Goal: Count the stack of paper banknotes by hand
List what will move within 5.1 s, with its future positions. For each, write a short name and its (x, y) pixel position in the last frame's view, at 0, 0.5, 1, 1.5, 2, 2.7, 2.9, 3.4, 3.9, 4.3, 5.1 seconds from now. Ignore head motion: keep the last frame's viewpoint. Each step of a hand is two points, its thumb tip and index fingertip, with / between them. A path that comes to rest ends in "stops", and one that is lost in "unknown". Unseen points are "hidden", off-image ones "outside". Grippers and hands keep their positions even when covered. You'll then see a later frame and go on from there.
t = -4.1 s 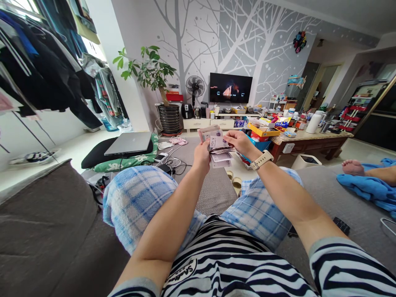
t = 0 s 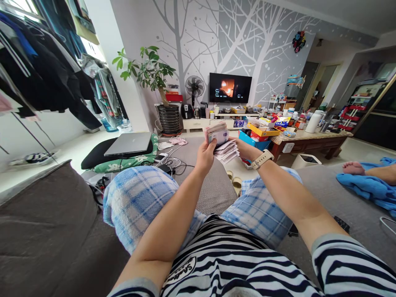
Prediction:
stack of paper banknotes: (220, 144) (223, 150) (225, 152) (226, 154) (221, 151) (220, 150) (219, 150) (217, 149) (216, 149) (218, 151) (220, 151)
left hand: (216, 139)/(220, 138) (220, 143)/(222, 144) (223, 146)/(223, 146) (223, 147)/(224, 147) (217, 144)/(218, 143) (217, 144)/(218, 141) (215, 144)/(216, 140) (214, 144)/(217, 143) (213, 144)/(215, 143) (216, 144)/(216, 142) (214, 140)/(217, 141)

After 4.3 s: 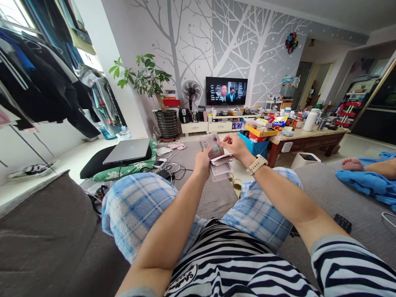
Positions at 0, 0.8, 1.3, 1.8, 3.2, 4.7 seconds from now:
left hand: (213, 148)/(213, 146) (211, 144)/(214, 145) (206, 144)/(208, 144) (206, 144)/(208, 144) (209, 145)/(211, 145) (213, 149)/(212, 145)

